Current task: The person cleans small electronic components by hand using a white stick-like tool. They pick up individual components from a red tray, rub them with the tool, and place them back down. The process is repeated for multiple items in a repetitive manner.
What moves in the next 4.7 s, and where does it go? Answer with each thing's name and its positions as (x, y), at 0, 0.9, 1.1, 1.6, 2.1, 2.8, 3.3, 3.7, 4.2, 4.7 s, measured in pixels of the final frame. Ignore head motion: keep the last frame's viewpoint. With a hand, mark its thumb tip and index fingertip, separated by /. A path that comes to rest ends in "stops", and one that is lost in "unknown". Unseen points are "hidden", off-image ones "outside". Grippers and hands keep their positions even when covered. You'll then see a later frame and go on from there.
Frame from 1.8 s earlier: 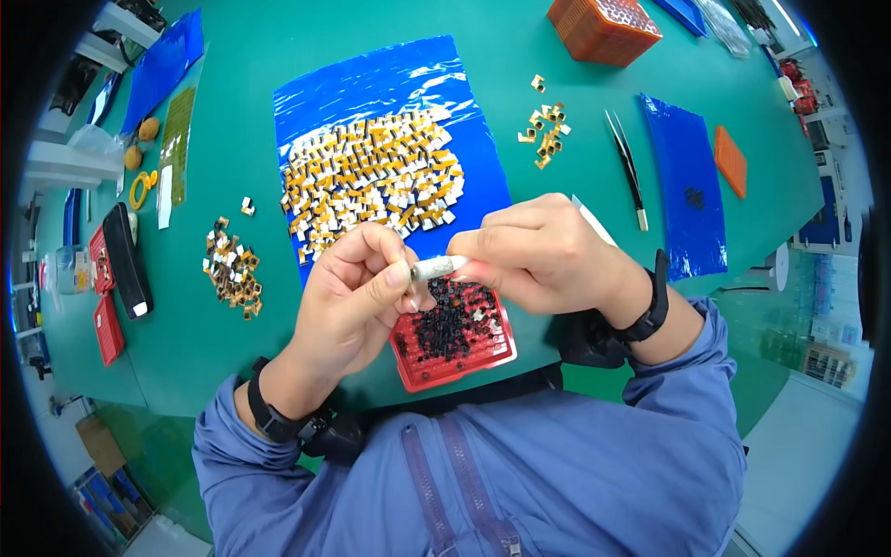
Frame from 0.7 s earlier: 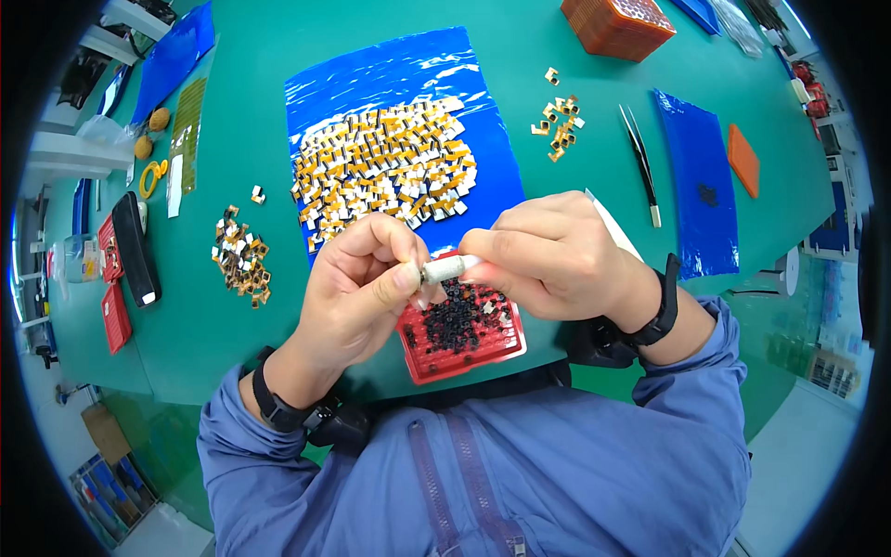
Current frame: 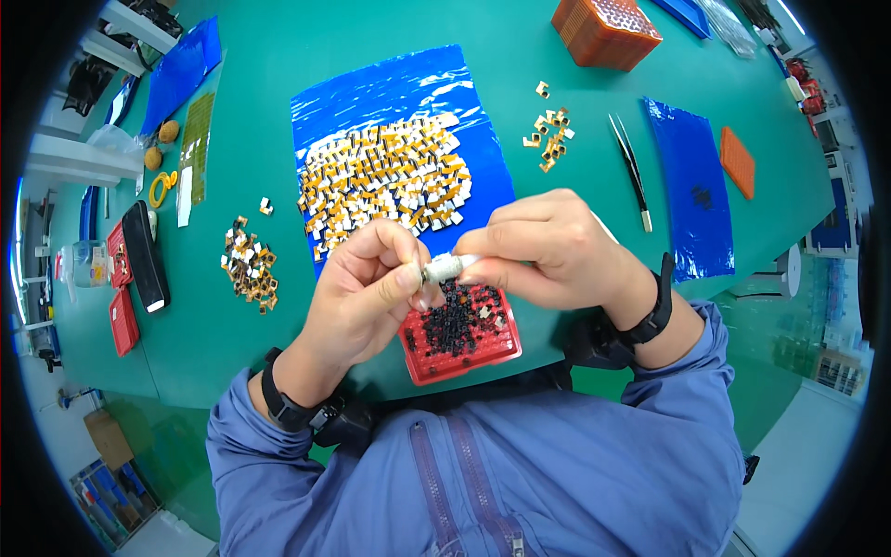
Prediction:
white stick tool: (454, 265) (473, 263) (480, 273) (549, 104) (545, 104) (521, 112) (519, 120) (509, 128) (491, 224) (476, 260)
small gold and black component: (423, 273) (375, 303) (395, 302) hidden hidden hidden hidden hidden (206, 292) (206, 292)
small gold and black component: hidden hidden hidden hidden hidden hidden hidden hidden (375, 270) (433, 265)
left hand: (408, 271)/(404, 266) (356, 292)/(368, 291) (371, 294)/(388, 287) (389, 273)/(399, 253) (223, 274)/(218, 274) (266, 205)/(260, 193) (268, 218)/(257, 207) (268, 249)/(251, 242) (367, 282)/(365, 261) (420, 269)/(440, 252)
right hand: (471, 277)/(472, 261) (472, 288)/(465, 269) (477, 299)/(470, 281) (549, 125)/(516, 130) (549, 116)/(520, 124) (526, 127)/(508, 137) (520, 134)/(505, 142) (510, 142)/(500, 150) (494, 238)/(475, 222) (487, 262)/(475, 255)

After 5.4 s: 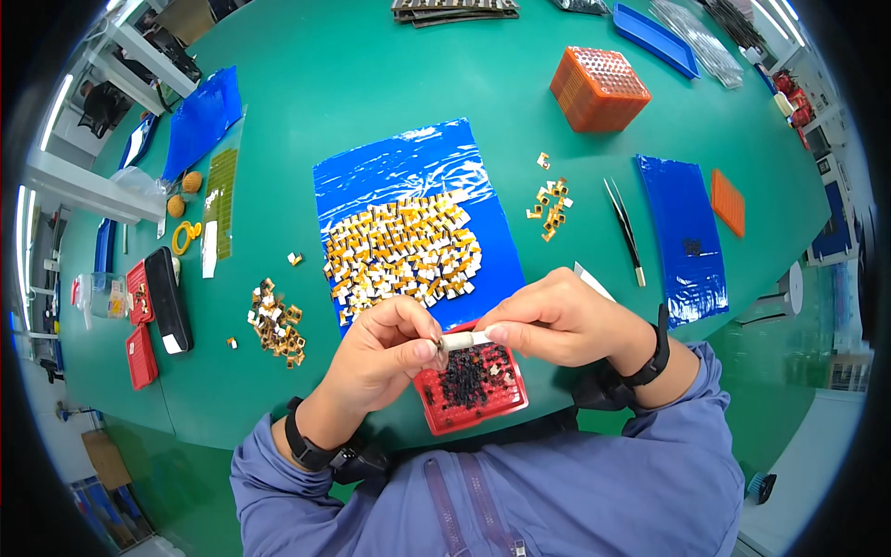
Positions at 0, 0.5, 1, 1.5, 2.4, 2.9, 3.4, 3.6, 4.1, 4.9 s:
white stick tool: (475, 338) (496, 338) (485, 362) (490, 358) (507, 288) (502, 267) (501, 268) (500, 269) (482, 355) (576, 188)
small gold and black component: (439, 344) (443, 361) (448, 379) (454, 375) (468, 387) (470, 386) (466, 397) (466, 400) hidden hidden
left hand: (424, 345)/(425, 335) (432, 360)/(429, 350) (440, 386)/(432, 370) (446, 382)/(441, 369) (459, 395)/(459, 384) (461, 396)/(462, 384) (456, 411)/(452, 395) (461, 411)/(455, 397) (451, 366)/(457, 357) (336, 306)/(336, 294)
right hand: (493, 341)/(478, 336) (493, 352)/(485, 337) (498, 357)/(500, 350) (504, 356)/(504, 347) (514, 305)/(517, 289) (510, 279)/(513, 267) (508, 277)/(510, 266) (508, 278)/(510, 267) (488, 375)/(477, 346) (589, 194)/(593, 192)

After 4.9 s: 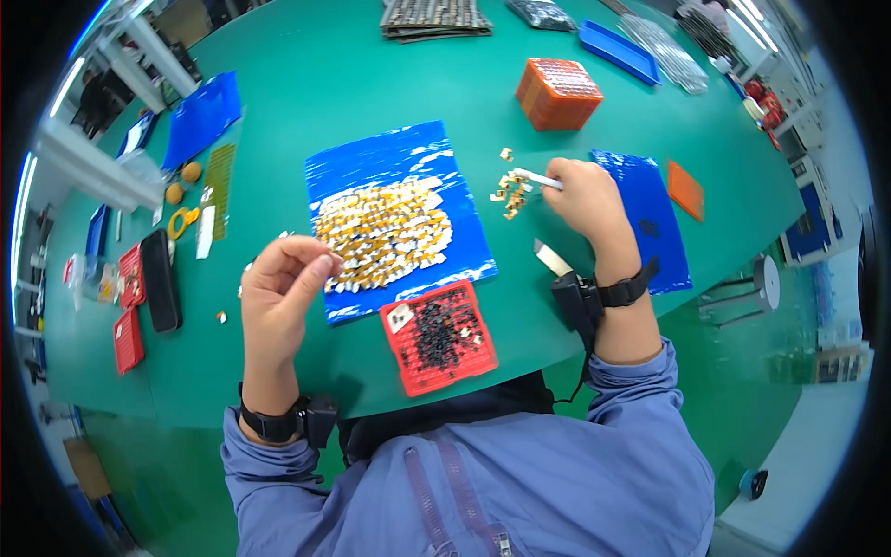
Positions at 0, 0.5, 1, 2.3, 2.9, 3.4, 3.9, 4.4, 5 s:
white stick tool: (540, 180) (534, 190) (483, 254) (466, 299) (465, 306) (464, 313) (501, 277) (493, 261) (488, 314)
small gold and black component: hidden hidden hidden (418, 318) (424, 321) (428, 327) (440, 340) (449, 353) (456, 349)
left hand: (327, 263)/(327, 253) (276, 301)/(269, 290) (271, 278)/(266, 277) (406, 313)/(404, 307) (415, 318)/(410, 311) (419, 325)/(413, 318) (432, 347)/(425, 334) (433, 365)/(437, 357) (441, 361)/(447, 348)
right hand: (552, 184)/(556, 183) (534, 202)/(543, 195) (485, 267)/(489, 256) (467, 303)/(467, 303) (472, 309)/(474, 300) (476, 324)/(478, 308) (499, 300)/(498, 276) (486, 279)/(490, 266) (488, 340)/(476, 311)

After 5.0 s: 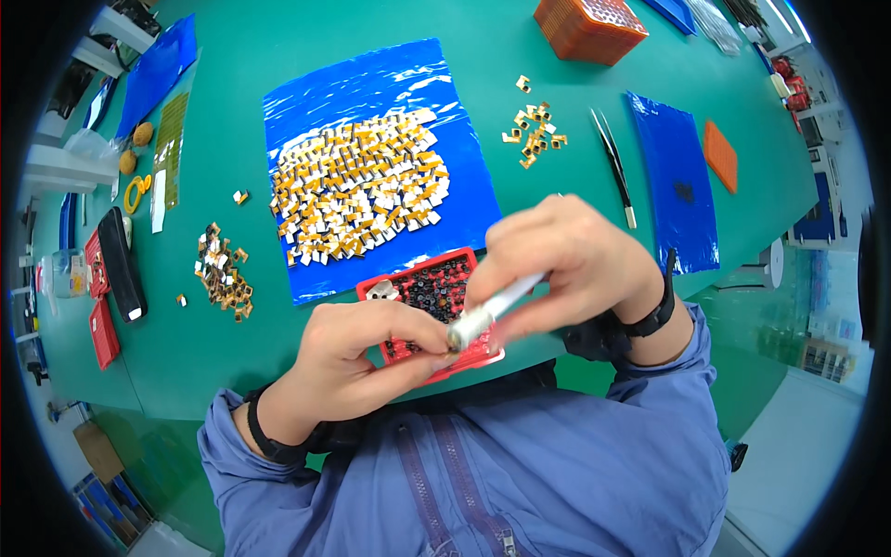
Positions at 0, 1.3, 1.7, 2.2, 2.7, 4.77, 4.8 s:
white stick tool: (497, 306) (510, 185) (445, 269) (456, 278) (453, 287) (488, 290) (489, 290)
small gold and black component: hidden (220, 231) (400, 276) (405, 289) (409, 302) (428, 322) (429, 323)
left hand: (433, 361)/(442, 349) (221, 240)/(218, 236) (384, 271)/(388, 261) (395, 287)/(387, 280) (397, 299)/(390, 288) (414, 319)/(406, 310) (416, 320)/(406, 311)
right hand: (495, 339)/(481, 304) (505, 203)/(507, 188) (464, 273)/(467, 279) (466, 289)/(471, 275) (466, 301)/(466, 280) (491, 314)/(497, 288) (493, 311)/(499, 285)

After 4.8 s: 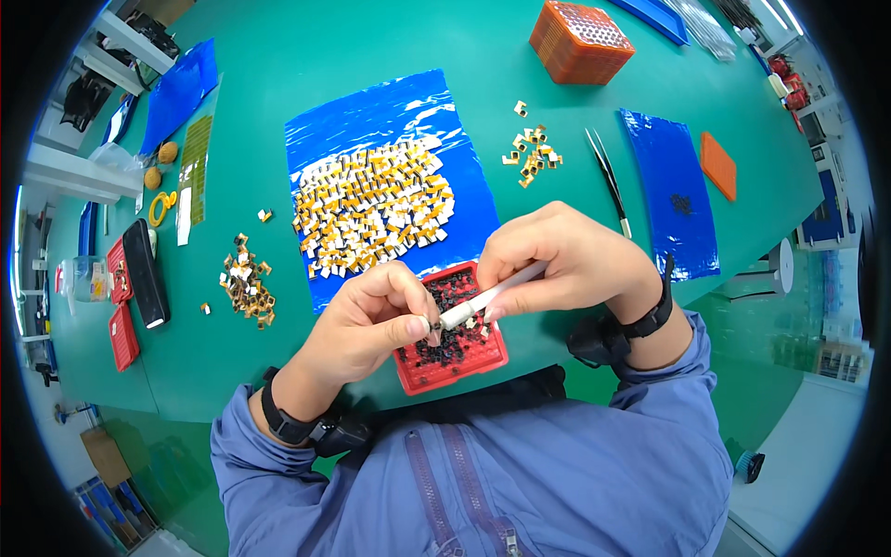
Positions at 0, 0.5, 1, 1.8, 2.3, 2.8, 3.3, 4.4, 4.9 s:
white stick tool: (489, 297) (513, 182) (559, 178) (597, 323) (574, 425) (567, 429) (560, 434) (556, 440) (555, 453)
white-handled blade: (587, 256) (587, 256) (587, 256) (578, 294) (512, 393) (511, 392) (510, 391) (518, 398) (513, 411)
small gold and black component: (434, 326) (445, 338) (444, 336) (455, 373) (454, 378) (455, 378) (454, 380) (449, 406) (440, 422)
left hand: (422, 323)/(414, 316) (441, 357)/(426, 341) (441, 348)/(433, 337) (439, 384)/(442, 381) (443, 388)/(447, 386) (438, 384)/(442, 389) (436, 389)/(440, 391) (438, 407)/(441, 398) (442, 424)/(433, 412)
right hand: (493, 316)/(498, 293) (515, 198)/(511, 186) (539, 183)/(537, 167) (570, 303)/(565, 278) (530, 402)/(508, 380) unknown

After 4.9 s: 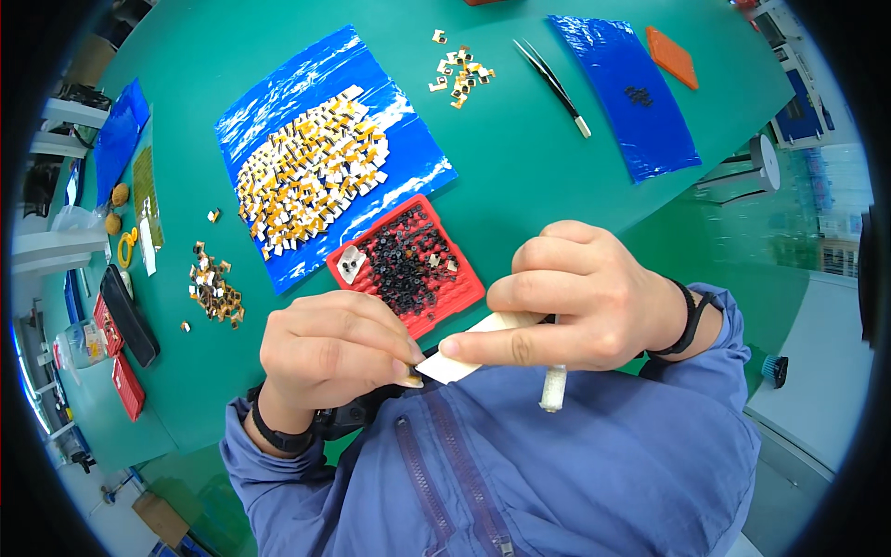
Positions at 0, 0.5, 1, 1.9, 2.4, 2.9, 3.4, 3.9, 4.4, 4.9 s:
white stick tool: (554, 387) (542, 403) (517, 398) (520, 371) (519, 318) (563, 225) (564, 201) (557, 201) (555, 200) (563, 226)
white-handled blade: (477, 343) (454, 362) (431, 353) (436, 332) (467, 268) (536, 175) (546, 158) (543, 160) stops
small gold and black component: (414, 376) (384, 399) (362, 392) (356, 378) (398, 313) (417, 312) (419, 327) (422, 331) stops
left hand: (418, 377)/(402, 366) (383, 402)/(372, 387) (353, 404)/(346, 378) (344, 387)/(341, 360) (397, 316)/(388, 307) (409, 320)/(407, 315) (415, 334)/(406, 332) (422, 341)/(410, 337) stops
right hand: (501, 336)/(464, 339) (482, 347)/(439, 356) (460, 339)/(417, 348) (455, 317)/(414, 333) (489, 277)/(450, 270) (544, 195)/(530, 164) (550, 177)/(542, 144) (545, 180)/(538, 148) (542, 184)/(538, 149) (538, 204)/(536, 160)

